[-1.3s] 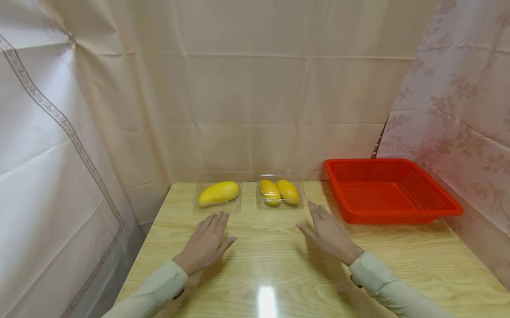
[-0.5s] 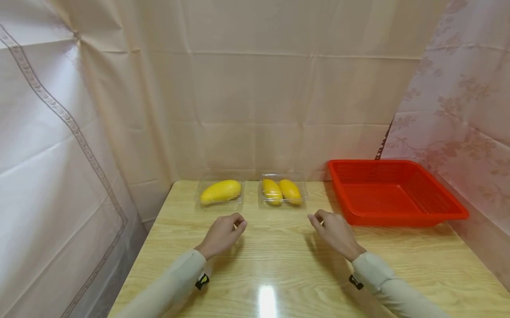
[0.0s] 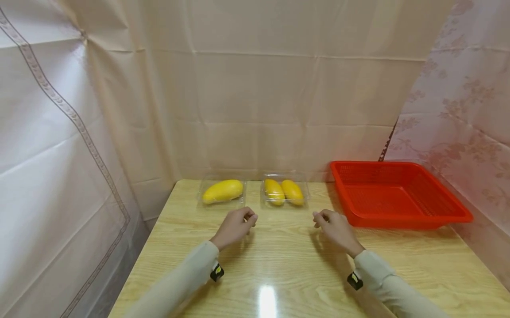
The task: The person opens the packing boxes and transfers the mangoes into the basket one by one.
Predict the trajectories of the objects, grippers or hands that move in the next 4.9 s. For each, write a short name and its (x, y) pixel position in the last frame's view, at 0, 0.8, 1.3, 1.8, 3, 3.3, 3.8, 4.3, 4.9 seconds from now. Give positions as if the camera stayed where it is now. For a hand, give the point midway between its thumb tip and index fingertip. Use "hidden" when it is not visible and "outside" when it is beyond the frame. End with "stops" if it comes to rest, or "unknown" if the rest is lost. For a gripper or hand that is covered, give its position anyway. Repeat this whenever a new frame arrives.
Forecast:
left hand: (258, 218) (266, 209) (266, 207) (267, 203) (265, 199) (265, 199) (266, 198) (267, 199) (268, 203)
right hand: (314, 216) (316, 213) (313, 211) (311, 209) (308, 200) (307, 200) (306, 201) (306, 201) (309, 205)

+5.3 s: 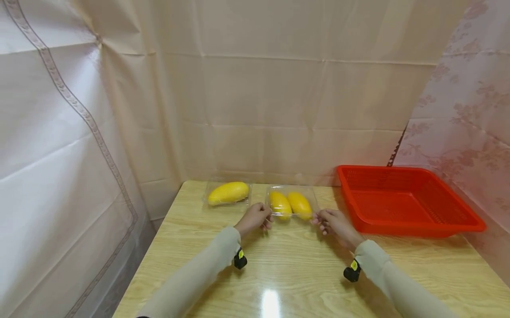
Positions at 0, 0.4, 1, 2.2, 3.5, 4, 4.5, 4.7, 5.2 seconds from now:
clear plastic clamshell box: (292, 203) (290, 210) (285, 225) (279, 242) stops
small yellow mango: (300, 205) (299, 211) (295, 228) (292, 245) stops
small yellow mango: (280, 205) (278, 211) (272, 227) (266, 243) stops
left hand: (271, 212) (269, 223) (262, 241) (253, 258) (252, 256) (250, 259) (251, 262) stops
right hand: (316, 215) (316, 222) (313, 241) (308, 261) (313, 257) (292, 257) (266, 260) (261, 260) (257, 254)

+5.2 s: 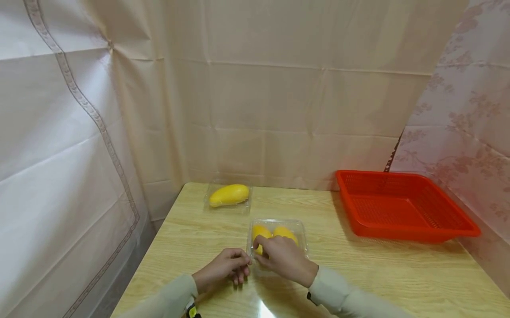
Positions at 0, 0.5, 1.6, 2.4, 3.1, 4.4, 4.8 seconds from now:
right hand: (256, 253) (254, 255) (255, 256) (257, 255) (255, 253) (260, 249) (275, 249)

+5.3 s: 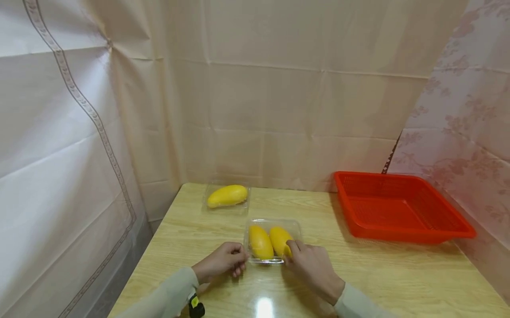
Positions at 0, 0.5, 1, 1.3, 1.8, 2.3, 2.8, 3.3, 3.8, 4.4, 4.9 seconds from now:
clear plastic clamshell box: (273, 242) (274, 241) (273, 241) (274, 240) (274, 236) (274, 233) stops
right hand: (288, 251) (290, 244) (295, 233) (303, 226) (305, 215) (304, 206) (302, 204) (300, 210) (299, 213) stops

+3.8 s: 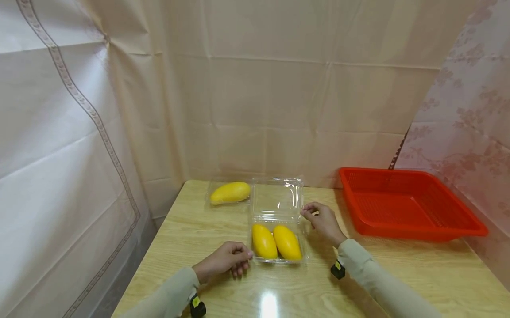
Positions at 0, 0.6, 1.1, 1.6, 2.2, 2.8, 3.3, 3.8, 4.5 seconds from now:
right hand: (302, 211) (303, 213) (303, 214) (304, 216) (308, 216) (297, 227) (290, 244) (288, 247) (287, 250)

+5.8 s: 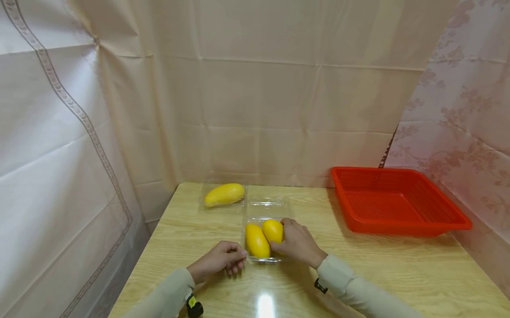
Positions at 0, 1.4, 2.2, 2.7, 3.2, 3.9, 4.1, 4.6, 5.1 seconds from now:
small yellow mango: (274, 232) (281, 220) (295, 211) (308, 206) (320, 201) (334, 197) (337, 196) (344, 192) (352, 192)
right hand: (276, 234) (283, 221) (296, 213) (310, 208) (322, 202) (336, 199) (339, 198) (344, 195) (353, 195)

